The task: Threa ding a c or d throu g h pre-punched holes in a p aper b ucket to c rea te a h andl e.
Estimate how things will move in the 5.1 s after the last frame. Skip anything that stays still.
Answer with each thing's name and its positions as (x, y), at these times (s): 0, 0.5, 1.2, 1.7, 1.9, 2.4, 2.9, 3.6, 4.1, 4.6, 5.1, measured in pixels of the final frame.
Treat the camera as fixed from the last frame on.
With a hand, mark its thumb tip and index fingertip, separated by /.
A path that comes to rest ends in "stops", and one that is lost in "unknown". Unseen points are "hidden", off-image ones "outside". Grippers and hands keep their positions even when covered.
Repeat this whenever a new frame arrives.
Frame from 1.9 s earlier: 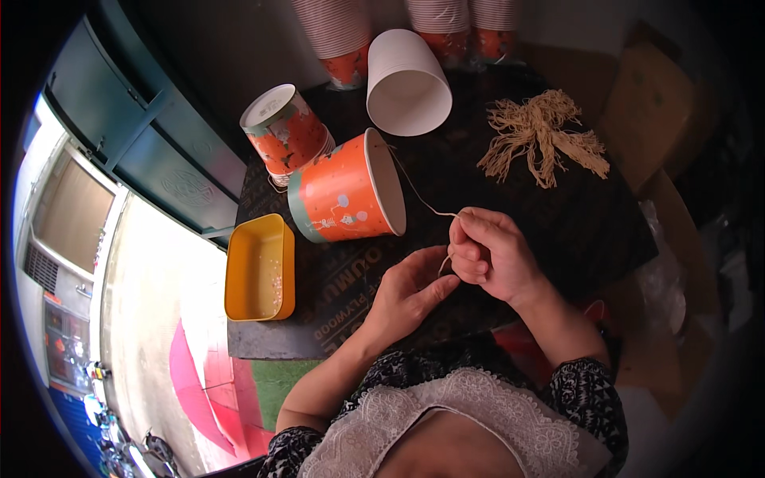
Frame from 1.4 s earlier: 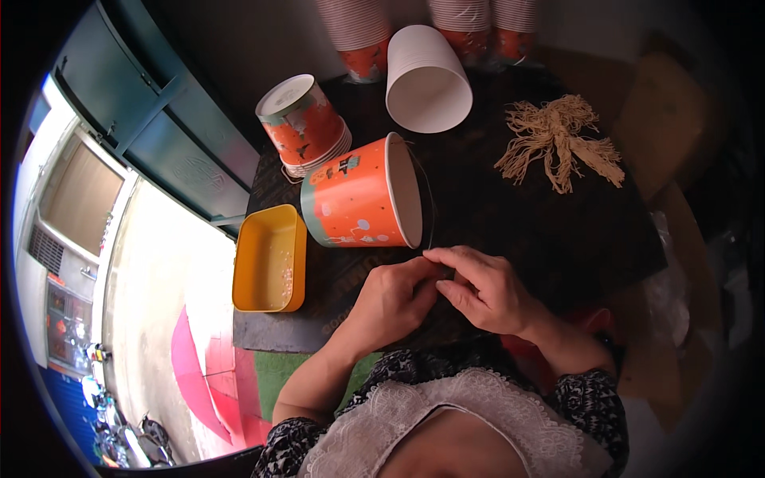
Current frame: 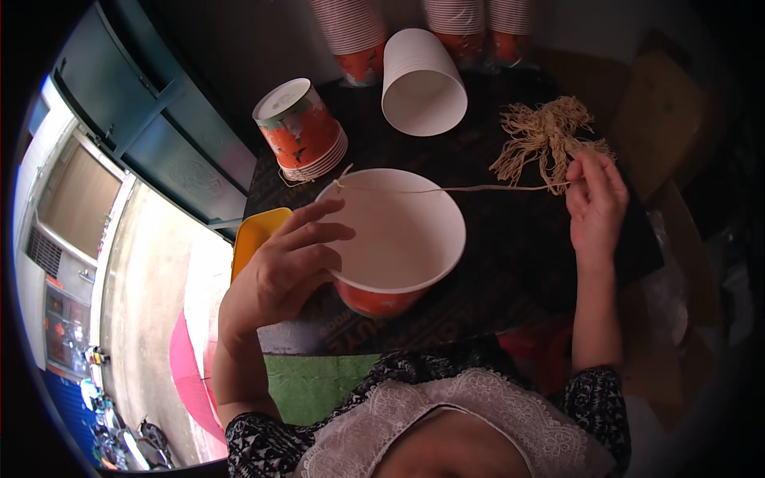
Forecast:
orange paper bucket: (390, 239) (362, 222) (366, 219) (365, 213) (371, 214) (370, 214) (369, 213) (366, 211) stops
tan handle cord: (460, 189) (414, 197) (414, 194) (423, 194) (421, 194) (418, 195) (415, 195) (407, 196) (405, 195) (402, 196) (408, 193)
left hand: (338, 274)/(335, 267) (313, 268)/(315, 263) (315, 262)/(327, 242) (406, 284)/(416, 261) (389, 250)/(385, 253) (374, 234)/(376, 232) (374, 237)/(375, 234) (388, 252)/(405, 227) (395, 243)/(399, 238) (400, 244)/(399, 242) (389, 242)/(388, 243)
right hand: (586, 158)/(578, 156) (468, 241)/(469, 235) (440, 261)/(442, 261) (440, 276)/(439, 274) (450, 268)/(452, 270) (442, 257)/(442, 257) (440, 256)/(440, 256) (435, 249)/(434, 249) (426, 248)/(424, 240) (422, 249)/(423, 241) (433, 240)/(423, 213)

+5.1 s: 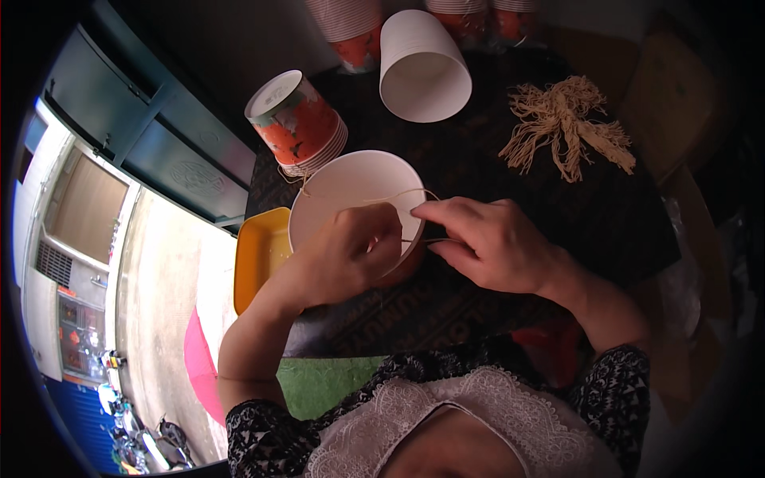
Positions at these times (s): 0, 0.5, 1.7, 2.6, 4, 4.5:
orange paper bucket: (359, 213) (357, 219) (365, 145) (369, 137) (377, 138) (376, 139)
tan handle cord: (409, 191) (402, 194) (407, 161) (404, 164) (410, 157) (392, 208)
left hand: (391, 245)/(390, 246) (412, 272)/(404, 264) (398, 176)/(397, 175) (398, 173)/(395, 172) (421, 177)/(420, 182) (413, 171)/(413, 172)
right hand: (439, 241)/(426, 213) (457, 206)/(453, 170) (417, 153)/(427, 160) (420, 156)/(420, 158) (418, 156)/(424, 168) (423, 178)/(433, 188)

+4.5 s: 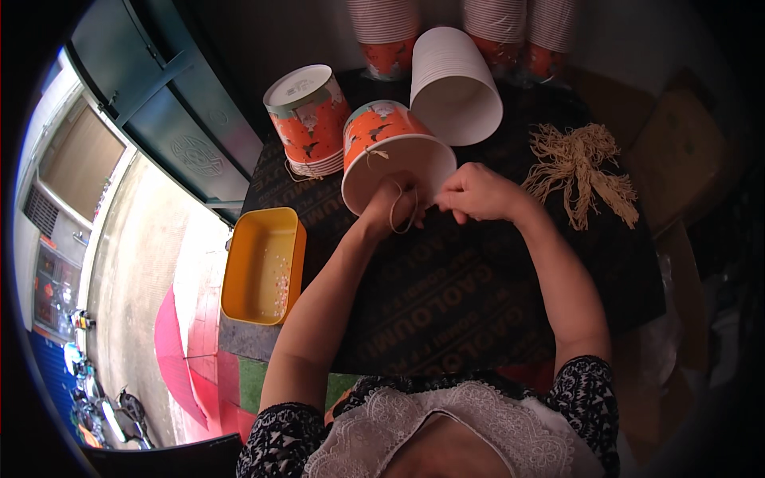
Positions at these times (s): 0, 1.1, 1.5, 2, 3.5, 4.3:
left hand: (426, 193)/(426, 194) (426, 195)/(425, 195) (420, 197)/(421, 195) (424, 194)/(423, 190) (415, 188)/(414, 187) (410, 190)/(409, 189)
right hand: (439, 204)/(445, 215) (433, 187)/(435, 195) (432, 186)/(435, 187) (436, 184)/(431, 177) (435, 189)/(434, 185) (438, 197)/(433, 195)

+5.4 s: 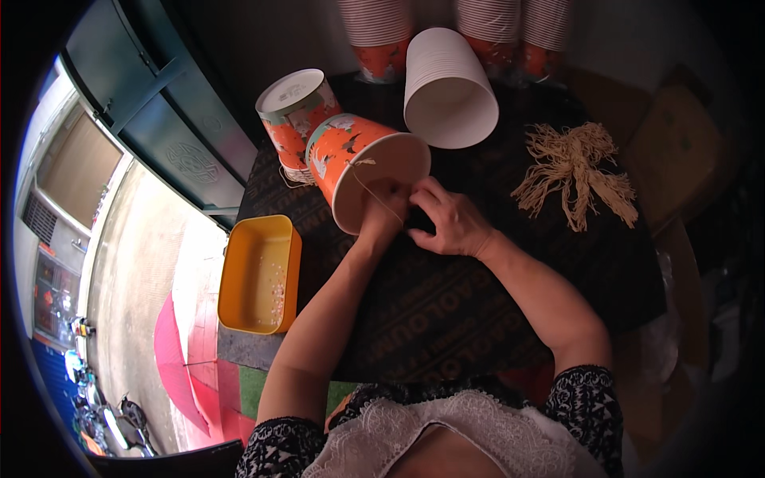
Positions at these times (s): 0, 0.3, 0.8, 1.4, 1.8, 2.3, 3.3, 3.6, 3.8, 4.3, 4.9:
orange paper bucket: (366, 168) (365, 169) (366, 168) (367, 169) (368, 163) (368, 167) (375, 161) stops
tan handle cord: (398, 222) (396, 219) (398, 225) (388, 216) (392, 196) (400, 199) (407, 194) (409, 207) (404, 234) (406, 231) (408, 221)
left hand: (407, 186)/(410, 199) (405, 186)/(410, 196) (407, 188)/(409, 201) (409, 185)/(412, 196) (410, 185)/(411, 194) (409, 187)/(409, 200) (416, 199)/(417, 197) (414, 196)/(412, 199) (414, 197)/(412, 199) (422, 193)/(422, 197) (419, 190)/(418, 197)
right hand: (420, 221)/(416, 204) (418, 207)/(420, 206) (441, 189)/(442, 175) (415, 207)/(417, 206) (431, 198)/(433, 192) (433, 202)/(433, 194) (438, 186)/(440, 185) (456, 176)/(458, 197) (462, 159)/(459, 183) (426, 196)/(428, 188) (425, 198)/(426, 191)

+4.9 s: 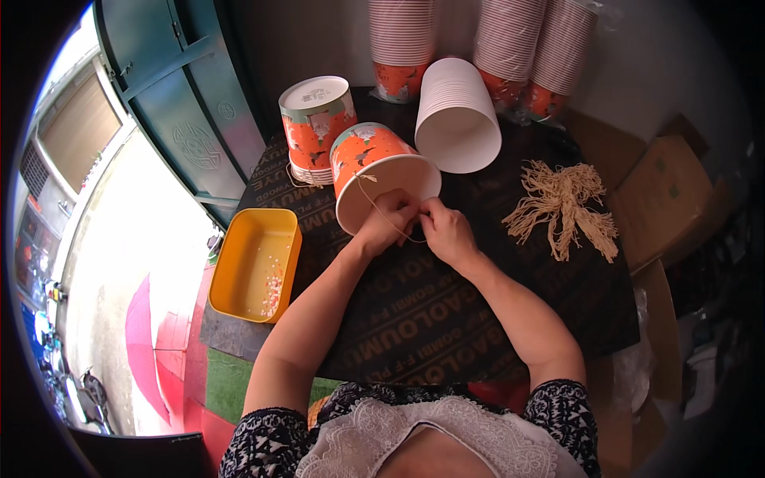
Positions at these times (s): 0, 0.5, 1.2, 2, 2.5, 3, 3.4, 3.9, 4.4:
tan handle cord: (404, 234) (403, 231) (403, 231) (405, 228) (405, 233) (403, 233) (407, 227) (404, 218) (405, 216)

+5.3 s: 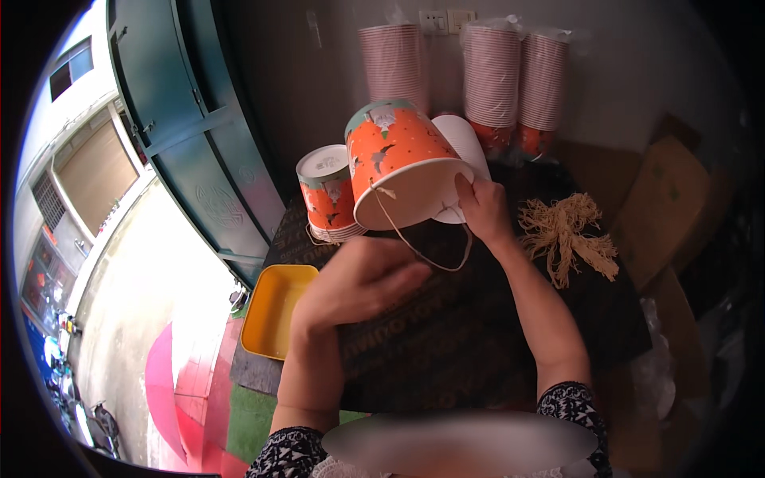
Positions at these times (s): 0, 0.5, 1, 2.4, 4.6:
orange paper bucket: (404, 165) (374, 181) (373, 193) (341, 179) (314, 147)
tan handle cord: (433, 263) (430, 293) (417, 277) (385, 245) hidden
left hand: (417, 264)/(410, 272) (307, 170)/(300, 160) (291, 173)/(303, 177) (266, 173)/(279, 178) (285, 126)/(277, 127)
right hand: (456, 176)/(460, 191) (442, 170)/(441, 171) (425, 185)/(436, 189) (369, 267)/(369, 228) (458, 215)/(460, 215)

